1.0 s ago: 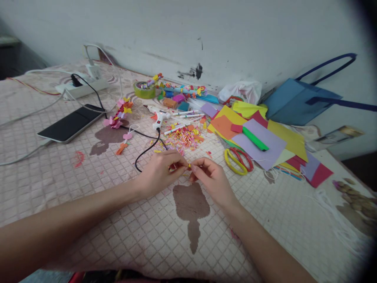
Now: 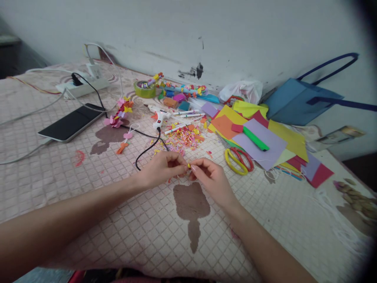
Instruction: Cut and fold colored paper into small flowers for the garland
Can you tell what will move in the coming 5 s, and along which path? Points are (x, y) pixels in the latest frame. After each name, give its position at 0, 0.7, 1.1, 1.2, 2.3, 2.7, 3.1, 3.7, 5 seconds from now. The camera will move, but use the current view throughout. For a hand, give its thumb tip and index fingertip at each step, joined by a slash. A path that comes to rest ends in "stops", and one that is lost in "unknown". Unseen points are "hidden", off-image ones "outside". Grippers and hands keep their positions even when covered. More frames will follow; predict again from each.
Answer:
small folded yellow paper piece: (189, 166) (189, 164) (190, 165) (190, 165) (190, 166) (190, 167) (190, 166) (190, 166) (178, 149)
left hand: (188, 169)/(189, 171) (188, 167)/(187, 168) (185, 166)/(189, 168) (185, 166)/(189, 169) (189, 166)/(187, 169) (189, 168)/(189, 170) (190, 168)/(188, 171) (190, 169)/(188, 172) (180, 151)/(177, 153)
right hand: (193, 167)/(189, 167) (196, 167)/(191, 165) (195, 169)/(190, 169) (195, 169)/(190, 169) (197, 161)/(191, 171) (193, 166)/(191, 172) (192, 168)/(191, 172) (192, 167)/(192, 173) (223, 151)/(216, 159)

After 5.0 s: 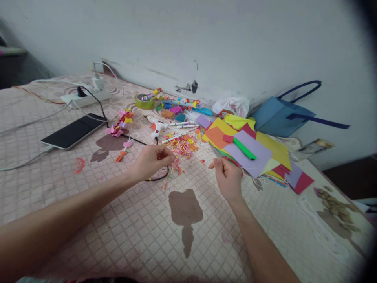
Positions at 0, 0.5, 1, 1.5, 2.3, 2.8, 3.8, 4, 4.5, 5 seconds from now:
small folded yellow paper piece: (174, 158) (183, 172) stops
left hand: (176, 160)/(174, 161) (184, 174)/(181, 176) (184, 177)/(185, 178) (183, 177)/(182, 179) (189, 177)/(188, 180) (187, 176)/(185, 180) (181, 179)/(181, 185) (184, 180)/(184, 184) (188, 179)/(186, 183) (188, 177)/(185, 181)
right hand: (214, 160)/(209, 167) (193, 172)/(189, 175) (189, 175)/(187, 179) (188, 178)/(186, 180) (189, 175)/(186, 174) (192, 175)/(186, 172) (187, 178)/(187, 181) stops

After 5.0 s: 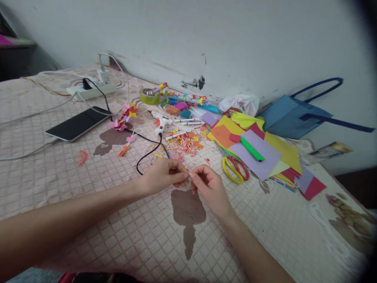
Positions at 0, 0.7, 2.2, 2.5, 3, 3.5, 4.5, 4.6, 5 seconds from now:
small folded yellow paper piece: (189, 173) (189, 173) (174, 148) (174, 143) stops
scissors with yellow and red handles: (229, 163) (229, 163) (190, 173) (194, 173) (193, 173) (194, 174) (197, 175) stops
left hand: (192, 176)/(188, 180) (190, 175)/(188, 177) (176, 148)/(175, 151) (174, 145)/(173, 148) (173, 146)/(172, 150) (174, 147)/(172, 150) (176, 148)/(174, 151) stops
right hand: (191, 173)/(192, 178) (197, 169)/(195, 175) (184, 188)/(191, 179) (189, 184)/(195, 170) (189, 184)/(195, 173) (189, 184)/(196, 174) (194, 185)/(199, 177) (195, 186)/(199, 178) (192, 186)/(199, 179)

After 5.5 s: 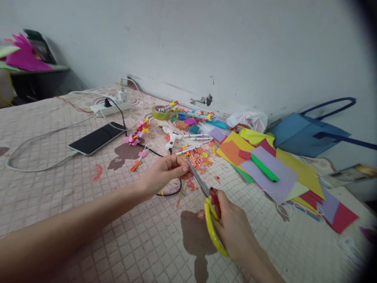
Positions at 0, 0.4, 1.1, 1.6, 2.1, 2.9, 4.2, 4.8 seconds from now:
small folded yellow paper piece: (187, 164) (187, 167) (187, 171) (187, 171) (200, 194) (203, 196) (193, 170) (188, 163)
scissors with yellow and red handles: (209, 198) (209, 200) (209, 204) (211, 202) (224, 188) (226, 184) (219, 199) (210, 200)
left hand: (191, 168)/(187, 171) (190, 170)/(186, 172) (188, 171)/(185, 173) (190, 172)/(187, 174) (203, 195)/(198, 199) (198, 194)/(199, 182) (194, 174)/(195, 170) (188, 165)/(185, 159)
right hand: (202, 210)/(211, 204) (204, 211)/(209, 206) (206, 216)/(207, 219) (207, 213)/(212, 218) (204, 198)/(207, 195) (206, 196)/(211, 194) (210, 204)/(216, 210) (203, 210)/(208, 204)

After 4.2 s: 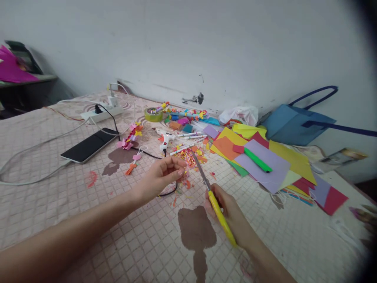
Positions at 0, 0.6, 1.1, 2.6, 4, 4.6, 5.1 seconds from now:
small folded yellow paper piece: (185, 168) (180, 162) (180, 162) (179, 161) (188, 185) stops
scissors with yellow and red handles: (211, 193) (204, 195) (204, 196) (204, 195) (226, 174) stops
left hand: (186, 172)/(187, 168) (179, 163)/(176, 158) (180, 164)/(176, 159) (181, 164)/(175, 159) (188, 183)/(187, 177) (190, 189)/(186, 180) (190, 186)/(184, 181)
right hand: (204, 200)/(210, 205) (199, 206)/(203, 199) (199, 206)/(205, 202) (200, 202)/(206, 197) (193, 190)/(190, 190) (195, 189)/(189, 190) (194, 189)/(187, 188)

